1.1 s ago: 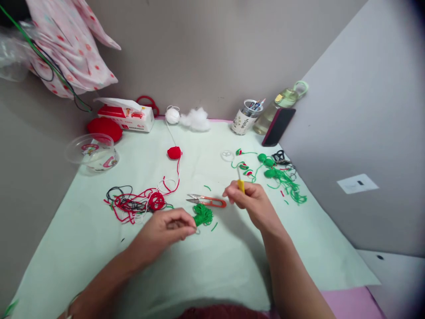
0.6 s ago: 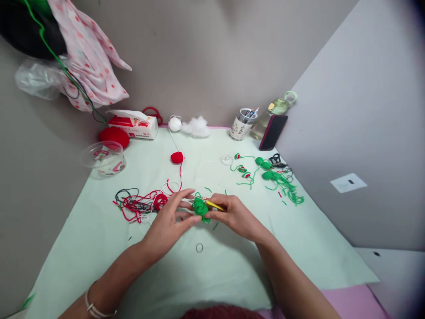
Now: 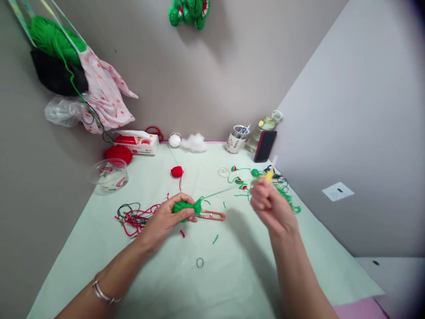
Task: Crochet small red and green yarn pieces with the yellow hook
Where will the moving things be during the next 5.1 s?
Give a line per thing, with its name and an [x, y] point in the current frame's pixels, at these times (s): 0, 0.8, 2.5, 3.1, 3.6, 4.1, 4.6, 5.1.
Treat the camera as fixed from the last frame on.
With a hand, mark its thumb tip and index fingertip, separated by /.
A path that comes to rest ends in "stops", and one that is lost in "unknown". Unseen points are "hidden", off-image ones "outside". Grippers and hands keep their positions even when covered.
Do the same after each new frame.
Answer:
yellow crochet hook: [269, 176] [220, 219] [239, 228] [233, 212] [225, 222] [229, 210] [229, 210] [232, 209]
loose green yarn bundle: [186, 208] [195, 208] [198, 157] stops
small green yarn ball: hidden [209, 209] [212, 182] stops
small thin ring: [200, 262] [200, 262] hidden hidden [201, 233] [198, 231] [198, 230] [201, 231]
green yarn strand with crochet stitches: [222, 191] [201, 226] [218, 225] [213, 222] [200, 219] stops
left hand: [198, 208]/[192, 205] [202, 207]/[198, 207] [209, 283]/[208, 288] [213, 237]/[207, 233] [206, 229]/[201, 235] [204, 226]/[197, 233] [201, 224]/[196, 232] [205, 225]/[200, 233]
right hand: [257, 180]/[258, 188] [205, 214]/[202, 201] [231, 227]/[230, 230] [214, 220]/[214, 217] [229, 213]/[227, 209] [261, 145]/[267, 141] unknown

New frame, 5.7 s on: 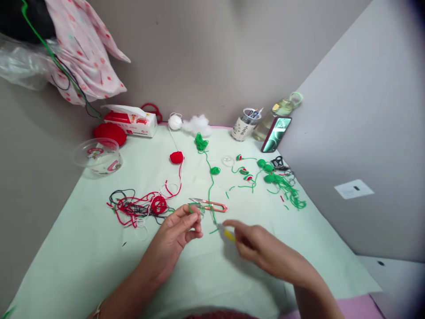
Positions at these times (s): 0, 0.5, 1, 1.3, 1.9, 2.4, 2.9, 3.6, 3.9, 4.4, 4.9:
yellow crochet hook: [230, 235] [273, 223] [230, 204] [216, 210] [213, 214] [234, 224] [229, 226] [230, 243] [230, 245] [224, 211] [225, 224]
green yarn strand with crochet stitches: [196, 209] [194, 214] [193, 217] [199, 212] [201, 220] [200, 220] [201, 220] [202, 223] [203, 224] [202, 231] [207, 229]
left hand: [203, 213]/[198, 215] [202, 218]/[198, 219] [198, 215]/[195, 219] [196, 212]/[194, 214] [199, 221]/[200, 211] [197, 218]/[194, 212] [199, 219]/[198, 213] [201, 220]/[201, 216] [201, 221]/[202, 217] [202, 224]/[208, 223] [209, 229]/[206, 220]
right hand: [240, 245]/[223, 232] [257, 241]/[246, 219] [223, 209]/[218, 218] [203, 218]/[208, 228] [200, 218]/[204, 228] [227, 221]/[215, 225] [215, 224]/[207, 229] [217, 236]/[206, 235] [217, 238]/[205, 235] [223, 212]/[217, 226] [214, 225]/[208, 225]

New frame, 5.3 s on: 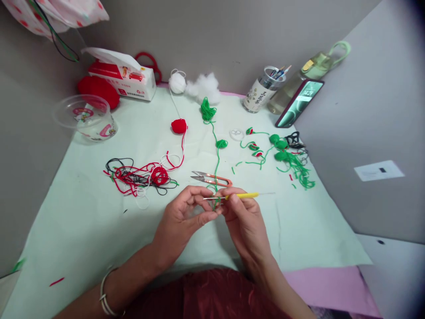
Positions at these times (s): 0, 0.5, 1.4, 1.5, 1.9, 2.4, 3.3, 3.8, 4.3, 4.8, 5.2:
yellow crochet hook: [244, 196] [261, 205] [291, 198] [292, 201] [279, 196] [270, 205] [271, 210] [270, 188] [277, 192] [284, 200] [276, 202]
green yarn strand with crochet stitches: [217, 202] [231, 225] [242, 199] [238, 196] [230, 190] [222, 188] [221, 190] stops
left hand: [220, 210]/[212, 197] [209, 185]/[223, 177] [239, 208]/[239, 174] [240, 205]/[233, 170] [231, 194]/[224, 171] [227, 188]/[220, 169] [228, 189]/[228, 177] [224, 190]/[223, 174] [225, 191]/[220, 192] [223, 190]/[216, 192] [226, 192]/[222, 184]
right hand: [230, 193]/[223, 193] [251, 210]/[242, 216] [267, 191]/[257, 194] [263, 191]/[253, 192] [250, 187]/[243, 187] [238, 192]/[231, 191] [239, 194]/[232, 189] [247, 185]/[237, 187] [251, 186]/[240, 186] [252, 192]/[241, 191] [244, 194]/[232, 195]

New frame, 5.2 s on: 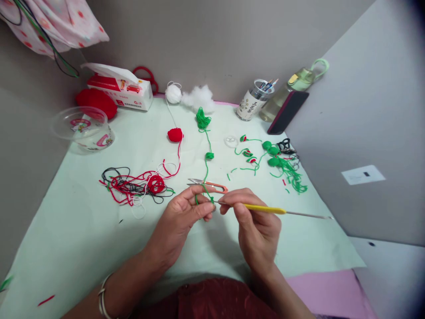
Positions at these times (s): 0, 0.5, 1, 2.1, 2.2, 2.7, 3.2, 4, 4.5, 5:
yellow crochet hook: [264, 209] [256, 212] [264, 217] [264, 224] [269, 203] [269, 198] [271, 217] [246, 238] [257, 213] [257, 242]
left hand: [219, 201]/[215, 192] [223, 205]/[204, 176] [216, 200]/[211, 179] [217, 203]/[218, 187] [216, 203]/[214, 185] [211, 199]/[214, 187] [212, 201]/[213, 185] [218, 204]/[220, 189] [216, 204]/[219, 189] [215, 202]/[217, 191]
right hand: [235, 202]/[224, 203] [231, 204]/[218, 204] [236, 206]/[224, 203] [232, 211]/[221, 206] [241, 203]/[227, 202] [246, 196]/[234, 199] [237, 211]/[222, 207] [218, 212]/[209, 207] [230, 205]/[220, 202] [223, 216]/[215, 210]

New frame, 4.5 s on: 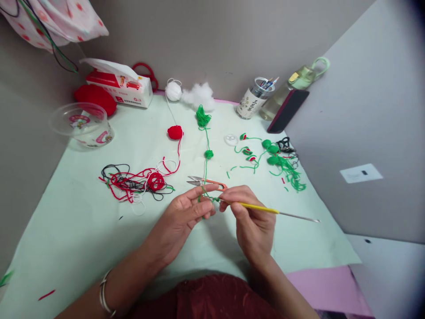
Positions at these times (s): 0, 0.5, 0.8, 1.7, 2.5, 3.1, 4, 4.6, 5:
yellow crochet hook: [258, 208] [258, 237] [241, 243] [265, 205] [259, 201] [263, 216] [264, 198] [253, 205] [231, 253]
right hand: [231, 201]/[222, 198] [224, 212]/[216, 205] [220, 215]/[213, 205] [243, 201]/[233, 203] [239, 199]/[228, 200] [235, 205]/[224, 203] [241, 201]/[227, 201] [234, 198]/[223, 199] [217, 217]/[210, 208]

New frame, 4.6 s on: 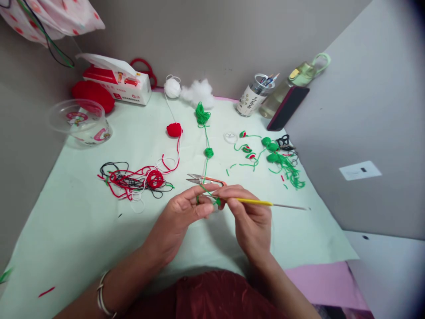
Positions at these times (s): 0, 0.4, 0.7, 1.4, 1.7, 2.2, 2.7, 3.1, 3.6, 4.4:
yellow crochet hook: [253, 202] [231, 249] [262, 190] [261, 195] [259, 195] [266, 220] [258, 211] [272, 194] [268, 206] [248, 235]
left hand: [217, 200]/[219, 187] [214, 197]/[215, 181] [215, 197]/[214, 181] [213, 199]/[216, 184] [216, 201]/[218, 184] [214, 199]/[215, 182] [217, 202]/[212, 179] [213, 197]/[218, 187] [215, 198]/[217, 184] [218, 201]/[223, 187]
right hand: [233, 195]/[223, 196] [217, 214]/[210, 205] [241, 194]/[227, 194] [241, 194]/[231, 196] [240, 196]/[228, 197] [232, 209]/[220, 205] [230, 204]/[218, 201] [249, 194]/[237, 197] [238, 204]/[226, 202] [222, 211]/[213, 206]

